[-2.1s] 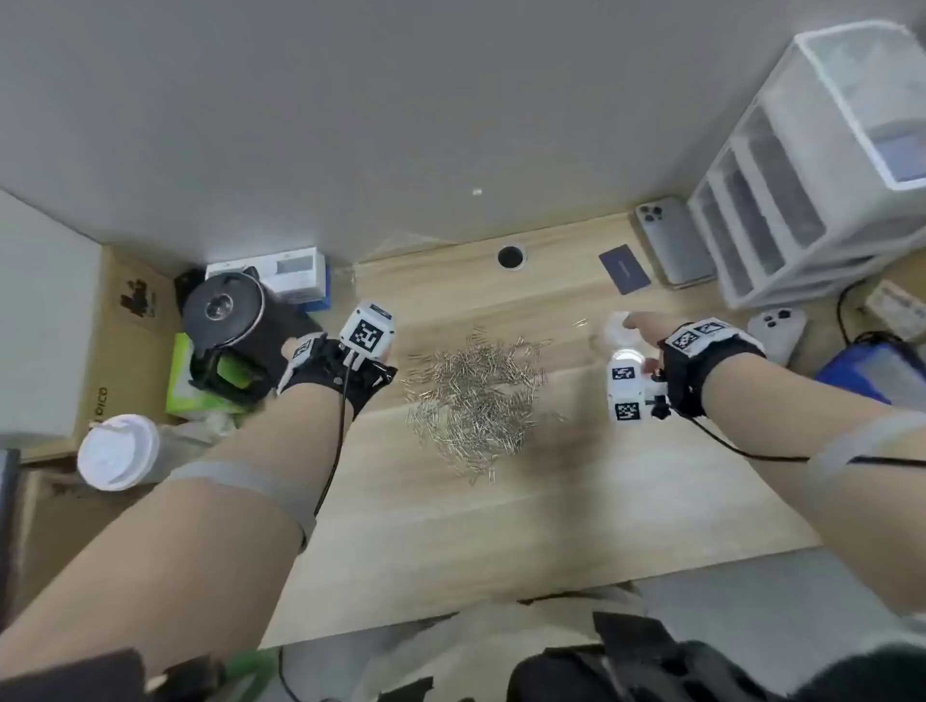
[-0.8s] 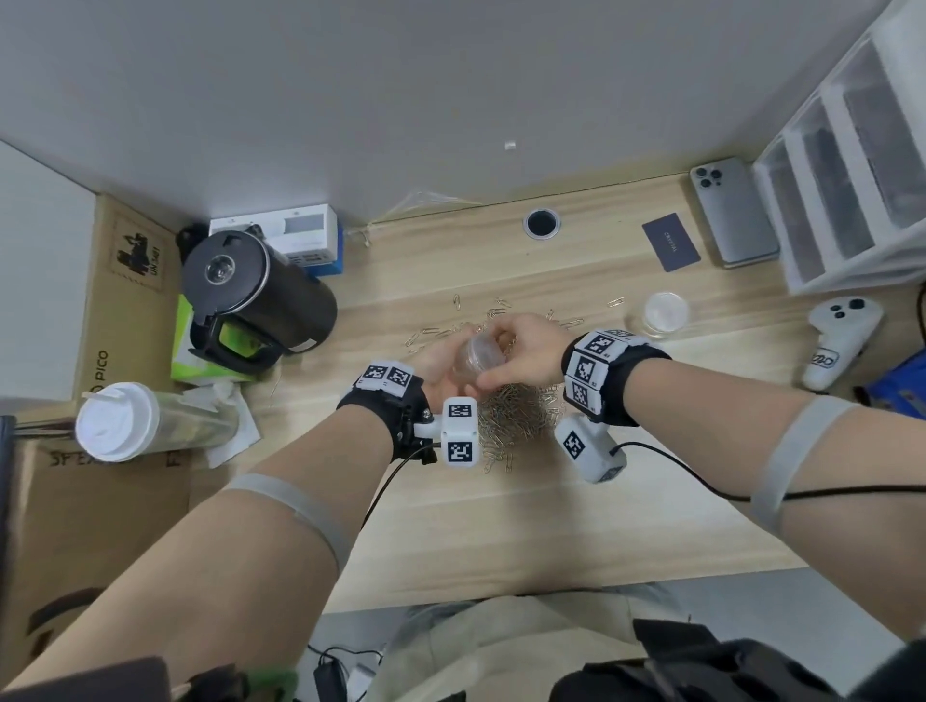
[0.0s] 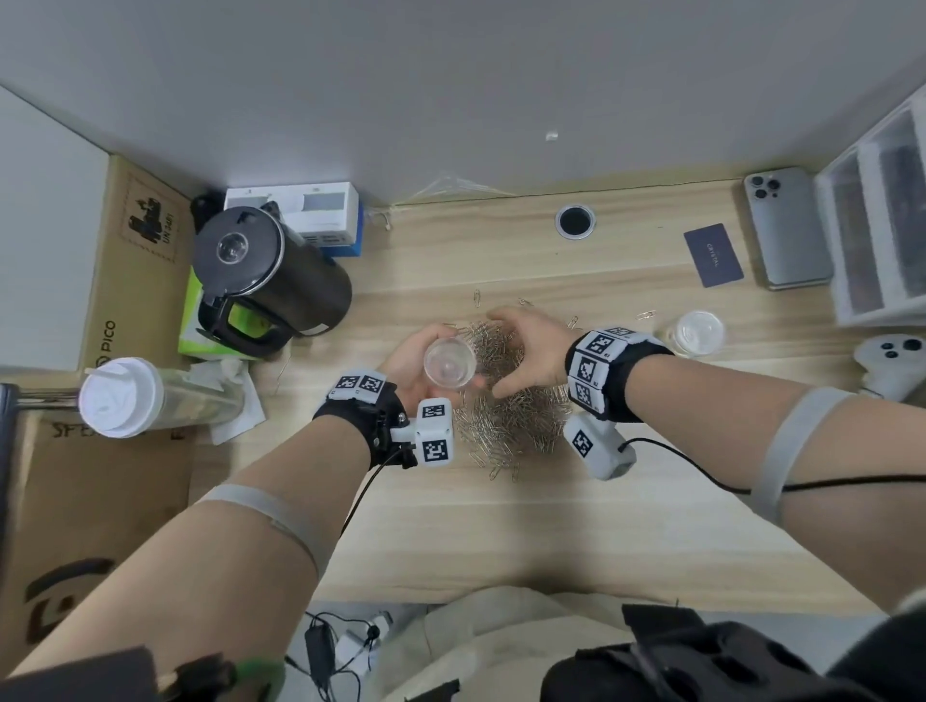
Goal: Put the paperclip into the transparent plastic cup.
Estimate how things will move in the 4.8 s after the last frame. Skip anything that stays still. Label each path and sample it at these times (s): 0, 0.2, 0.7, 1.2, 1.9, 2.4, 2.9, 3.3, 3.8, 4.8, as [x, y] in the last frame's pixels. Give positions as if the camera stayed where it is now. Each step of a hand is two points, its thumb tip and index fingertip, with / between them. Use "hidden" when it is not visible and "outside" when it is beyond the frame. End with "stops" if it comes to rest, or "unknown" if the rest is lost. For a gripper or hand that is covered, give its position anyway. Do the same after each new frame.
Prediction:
small transparent plastic cup: [450, 362] [425, 385] [441, 404] [455, 402] [461, 401] [467, 399] [469, 409] [449, 409] [447, 435] [443, 369]
pile of silver paperclips: [506, 401] [503, 387] [496, 396] [486, 396] [491, 397] [500, 410] [500, 410] [500, 410] [498, 408] [487, 401]
left hand: [458, 337]/[474, 368] [435, 358]/[444, 381] [455, 376]/[455, 391] [464, 374]/[474, 400] [461, 374]/[481, 404] [461, 365]/[478, 392] [472, 381]/[491, 392] [453, 395]/[470, 400] [457, 420]/[472, 440] [440, 352]/[462, 353]
right hand: [490, 396]/[490, 314] [544, 411]/[541, 319] [545, 440]/[527, 339] [508, 456]/[501, 347] [512, 401]/[493, 383] [492, 389]/[485, 377] [481, 405]/[463, 398] [501, 365]/[494, 348] [532, 454]/[529, 368] [480, 378]/[469, 328]

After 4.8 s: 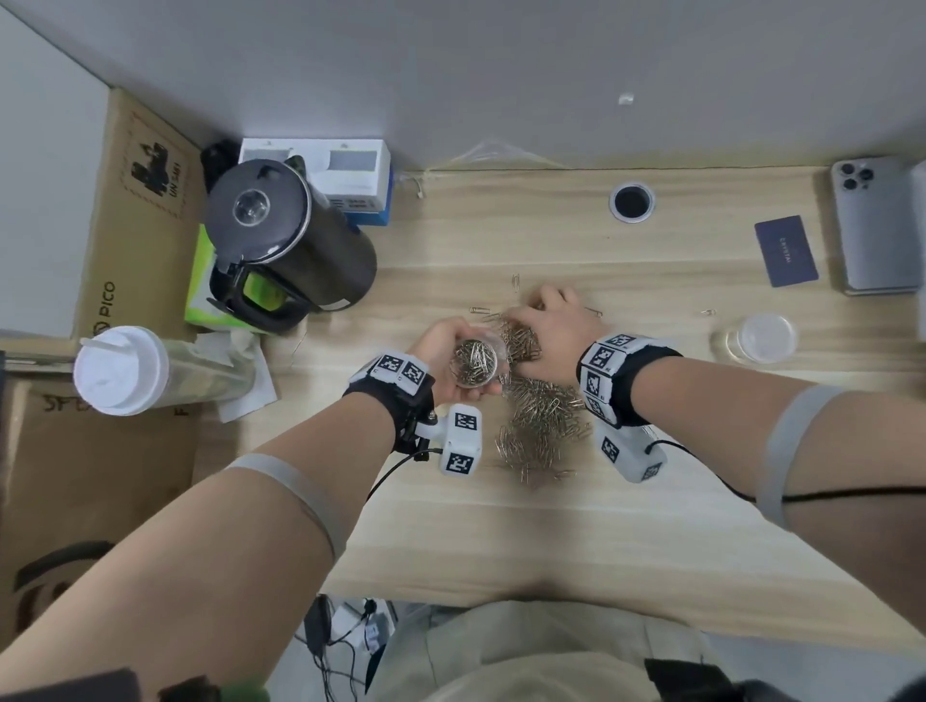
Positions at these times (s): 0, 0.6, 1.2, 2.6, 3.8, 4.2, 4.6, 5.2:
small transparent plastic cup: [477, 359] [485, 392] [478, 420] [496, 401] [481, 406] [480, 399] [472, 408] [480, 413]
pile of silver paperclips: [532, 402] [539, 426] [534, 437] [567, 504] [567, 504] [567, 504] [529, 446] [532, 444]
left hand: [475, 340]/[500, 343] [491, 376]/[514, 395] [491, 407]/[505, 407] [499, 390]/[502, 400] [489, 370]/[499, 385] [489, 383]/[507, 395] [490, 387]/[500, 400] [497, 408]/[508, 407]
right hand: [517, 371]/[506, 314] [545, 445]/[523, 375] [547, 481]/[534, 367] [546, 389]/[540, 379] [517, 409]/[488, 415] [555, 363]/[540, 340] [545, 465]/[531, 377] [559, 401]/[545, 398]

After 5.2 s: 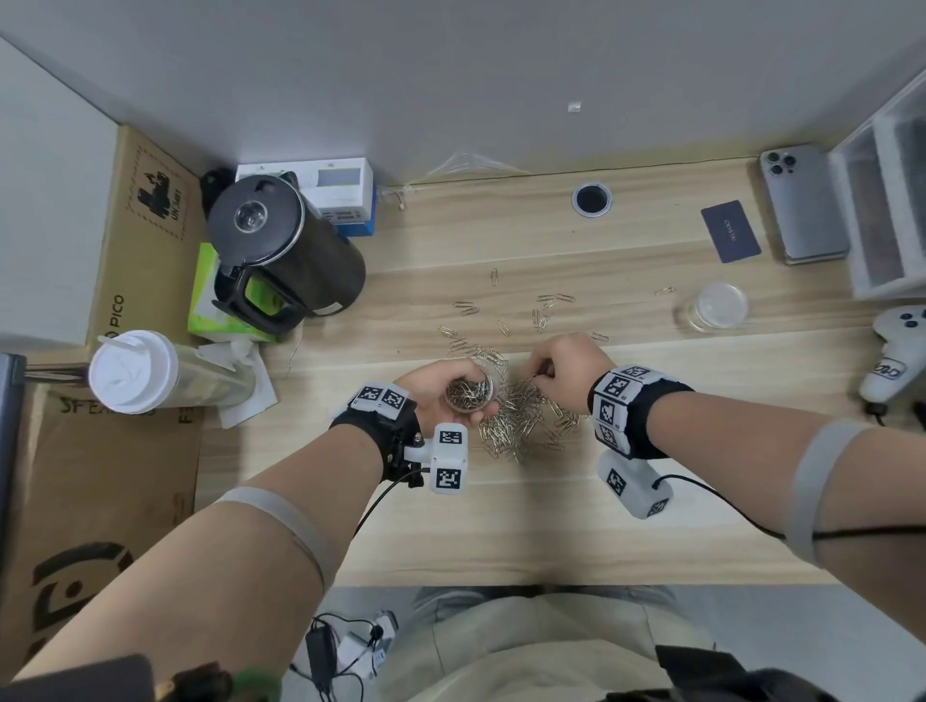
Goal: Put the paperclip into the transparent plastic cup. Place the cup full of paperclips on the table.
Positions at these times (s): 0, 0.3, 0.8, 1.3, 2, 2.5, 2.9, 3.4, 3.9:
small transparent plastic cup: [469, 391] [483, 380] [493, 392] [510, 375] [518, 369] [505, 365] [519, 360] [520, 364] [560, 322]
pile of silver paperclips: [518, 411] [548, 418] stops
left hand: [484, 385]/[495, 384] [500, 355]/[509, 375] [504, 353]/[512, 367] [530, 342]/[533, 360] [530, 332]/[538, 362] [504, 311]/[537, 360] [507, 310]/[537, 342] [502, 359]/[530, 358] [518, 299]/[547, 318]
right hand: [541, 377]/[529, 376] [523, 347]/[521, 340] [508, 385]/[488, 375] [533, 364]/[513, 353] [537, 334]/[536, 337] [527, 345]/[538, 344] [517, 391]/[506, 335] [501, 385]/[537, 354] [549, 344]/[569, 313]

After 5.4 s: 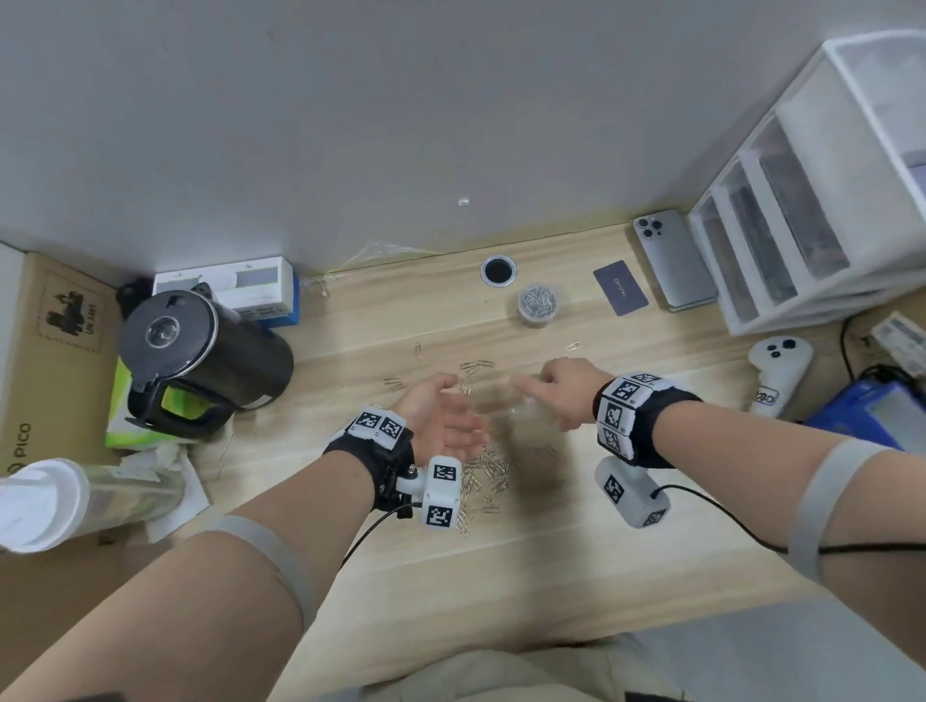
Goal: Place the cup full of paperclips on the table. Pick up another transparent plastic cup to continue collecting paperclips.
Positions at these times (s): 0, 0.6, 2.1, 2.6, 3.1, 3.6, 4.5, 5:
small transparent plastic cup: hidden [458, 430] [430, 446] [350, 418] [391, 417] [370, 409] [317, 491] [379, 475]
pile of silver paperclips: [485, 475] [485, 475] [475, 476] [456, 471] [456, 471] [456, 471] [446, 497] [454, 480]
left hand: [461, 380]/[478, 409] [445, 410]/[465, 430] [432, 418]/[451, 446] [345, 393]/[369, 408] [396, 391]/[415, 415] [369, 389]/[393, 409] [316, 465]/[338, 480] [379, 447]/[400, 469]
right hand: [512, 376]/[546, 397] [441, 446]/[444, 411] [507, 435]/[501, 415] [462, 387]/[468, 359] [437, 392]/[434, 386] [411, 408]/[402, 399] [405, 480]/[395, 480] [459, 450]/[445, 411]

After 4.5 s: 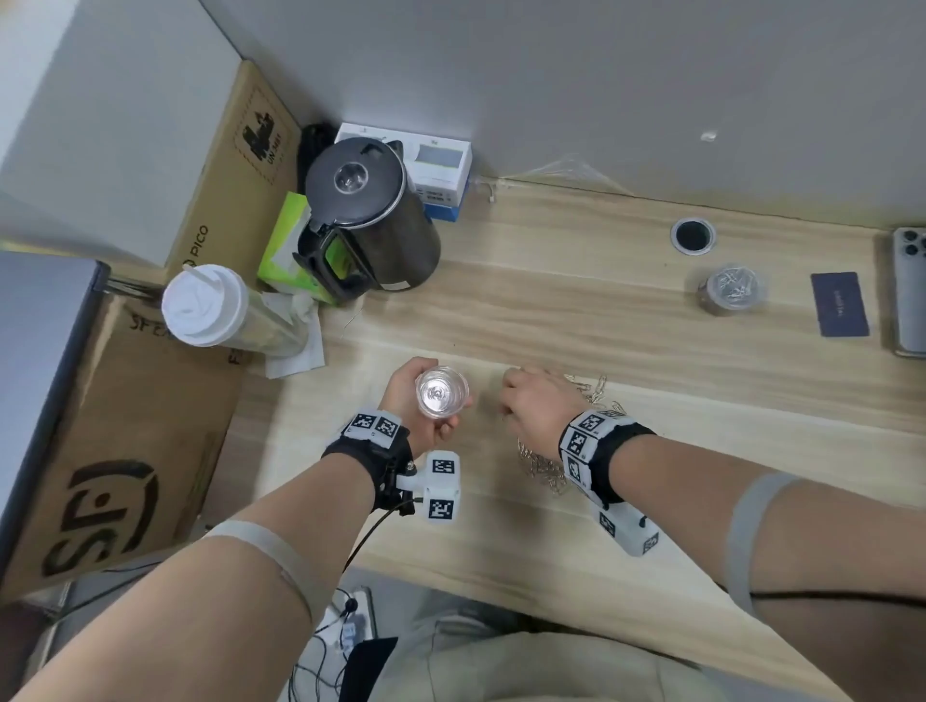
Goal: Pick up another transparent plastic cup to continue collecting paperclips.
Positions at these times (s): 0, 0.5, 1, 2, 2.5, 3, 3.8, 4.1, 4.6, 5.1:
small transparent plastic cup: [441, 392] [504, 400] [527, 415] [516, 449] [537, 456] [538, 452] [547, 434] [541, 428] [556, 408] [543, 418]
pile of silver paperclips: [550, 450] [570, 440] [577, 447] [596, 446] [592, 446] [585, 436] [588, 452] [594, 462] [642, 506] [642, 506]
left hand: [440, 368]/[457, 390] [508, 374]/[523, 405] [533, 386]/[547, 417] [539, 433]/[536, 459] [559, 440]/[558, 476] [556, 433]/[559, 472] [562, 415]/[571, 450] [554, 411]/[565, 446] [560, 372]/[579, 418] [555, 390]/[569, 409]
right hand: [517, 416]/[505, 413] [587, 411]/[584, 365] [584, 433]/[584, 384] [628, 496]/[632, 398] [580, 505]/[583, 390] [562, 490]/[560, 391] [569, 433]/[554, 423] [571, 417]/[563, 411] [578, 394]/[571, 386] [561, 423]/[544, 414]

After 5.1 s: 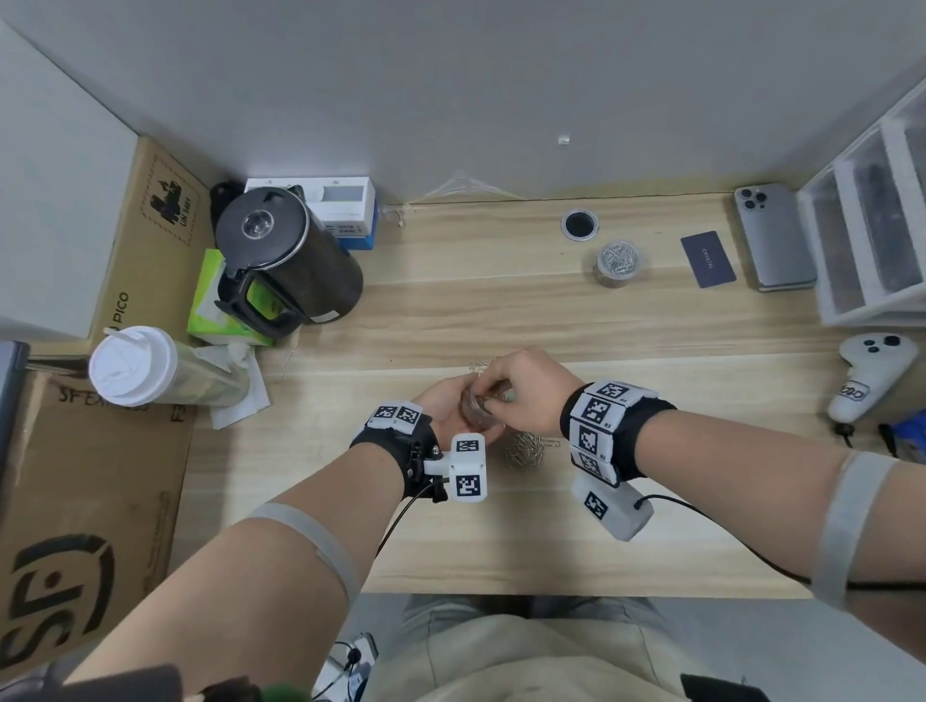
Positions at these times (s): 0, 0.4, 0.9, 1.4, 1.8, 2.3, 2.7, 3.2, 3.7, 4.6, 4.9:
small transparent plastic cup: [479, 407] [430, 405] [451, 405] [454, 396] [460, 395] [461, 404] [469, 423] [454, 448] [459, 438] [483, 427] [473, 425]
pile of silver paperclips: [527, 447] [527, 447] [496, 422] [516, 424] [516, 424] [516, 424] [516, 424] [515, 426] [506, 419] [503, 406] [501, 400]
left hand: [485, 379]/[499, 393] [433, 388]/[448, 403] [450, 382]/[471, 399] [462, 373]/[482, 401] [462, 375]/[479, 401] [467, 381]/[485, 408] [476, 402]/[495, 428] [473, 431]/[479, 452] [473, 419]/[488, 444] [493, 410]/[510, 436] [484, 409]/[496, 431]
right hand: [489, 404]/[473, 399] [516, 374]/[516, 355] [488, 399]/[471, 366] [577, 376]/[572, 358] [608, 397]/[616, 388] [584, 404]/[571, 384] [558, 420]/[537, 408] [529, 485]/[527, 380] [515, 477]/[511, 377] [509, 417]/[495, 409] [518, 403]/[504, 404]

